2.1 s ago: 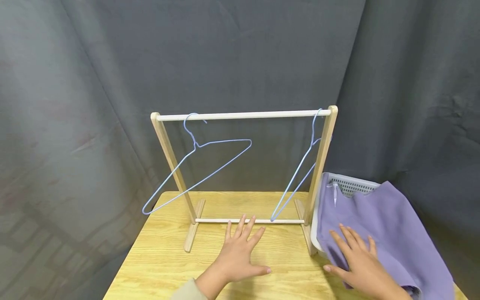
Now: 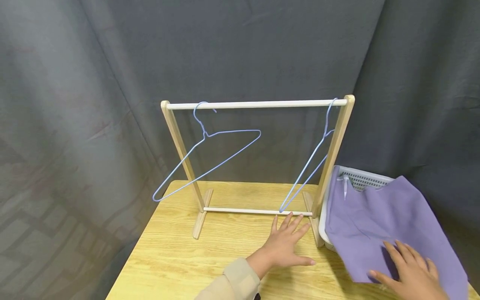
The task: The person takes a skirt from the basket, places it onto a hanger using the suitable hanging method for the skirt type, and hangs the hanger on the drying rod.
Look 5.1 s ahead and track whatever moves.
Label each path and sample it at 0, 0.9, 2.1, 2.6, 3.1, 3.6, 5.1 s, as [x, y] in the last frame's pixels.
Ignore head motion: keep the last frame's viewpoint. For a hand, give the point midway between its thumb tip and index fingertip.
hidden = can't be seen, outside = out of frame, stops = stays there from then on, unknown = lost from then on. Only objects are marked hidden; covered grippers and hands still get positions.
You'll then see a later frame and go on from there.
purple skirt: [394, 228] [394, 228] [392, 229] [390, 229] [389, 229] [387, 228] [378, 231]
left hand: [317, 245] [328, 245] [338, 248] [347, 253] [347, 249] [340, 237] [323, 218]
right hand: [385, 258] [399, 266] [408, 262] [407, 256] [399, 251] [401, 249] [383, 233]

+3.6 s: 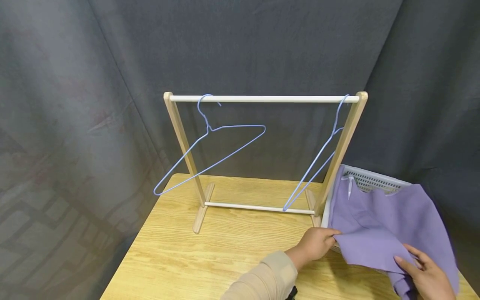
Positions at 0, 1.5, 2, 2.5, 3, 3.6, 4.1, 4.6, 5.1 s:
purple skirt: [394, 232] [385, 234] [379, 238] [375, 241] [370, 242] [360, 242] [349, 243] [344, 243] [335, 242]
left hand: [344, 239] [327, 218] [317, 216] [307, 213] [298, 210] [287, 204] [276, 201] [268, 198] [259, 196]
right hand: [406, 253] [389, 236] [376, 235] [361, 235] [346, 234] [326, 234] [308, 237] [297, 238] [285, 237]

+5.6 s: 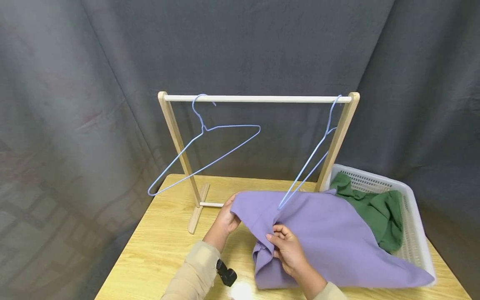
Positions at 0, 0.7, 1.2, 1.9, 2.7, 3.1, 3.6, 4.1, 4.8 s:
purple skirt: [324, 242] [313, 242] [309, 242] [302, 242] [294, 243] [293, 244] [289, 248] stops
left hand: [247, 195] [237, 195] [234, 195] [228, 195] [226, 197] [227, 203] [227, 206] [237, 224] [244, 243]
right hand: [272, 236] [258, 233] [252, 231] [246, 232] [280, 241] [287, 259] [293, 273] stops

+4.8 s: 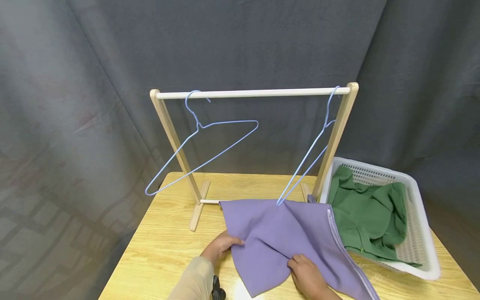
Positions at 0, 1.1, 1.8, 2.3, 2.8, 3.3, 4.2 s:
purple skirt: [289, 246] [285, 238] [286, 235] [281, 236] [280, 235] [277, 233] [273, 228]
left hand: [245, 240] [246, 238] [247, 225] [246, 220] [241, 218] [236, 215] [231, 211]
right hand: [295, 272] [286, 256] [279, 261] [280, 268] [290, 267] [294, 266] [294, 258]

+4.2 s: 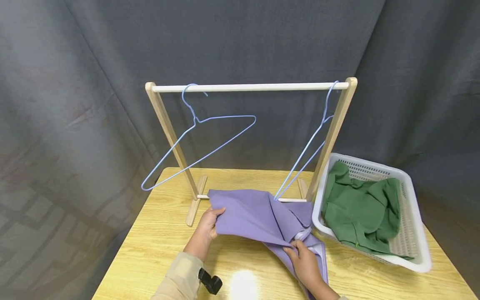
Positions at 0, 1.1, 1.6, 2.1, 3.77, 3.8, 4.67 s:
purple skirt: [270, 223] [263, 237] [263, 247] [262, 249] [258, 247] stops
left hand: [228, 206] [215, 224] [211, 245] [208, 246] [214, 202] stops
right hand: [291, 253] [304, 286] outside unknown

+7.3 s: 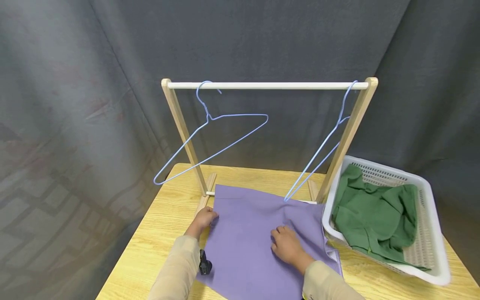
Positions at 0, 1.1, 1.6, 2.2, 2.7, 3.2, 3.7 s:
left hand: [219, 216] [196, 195] [182, 187] [175, 182] [160, 176] [163, 176] [179, 176]
right hand: [277, 243] [254, 259] [249, 262] [244, 264] [238, 268] [235, 269] [230, 268]

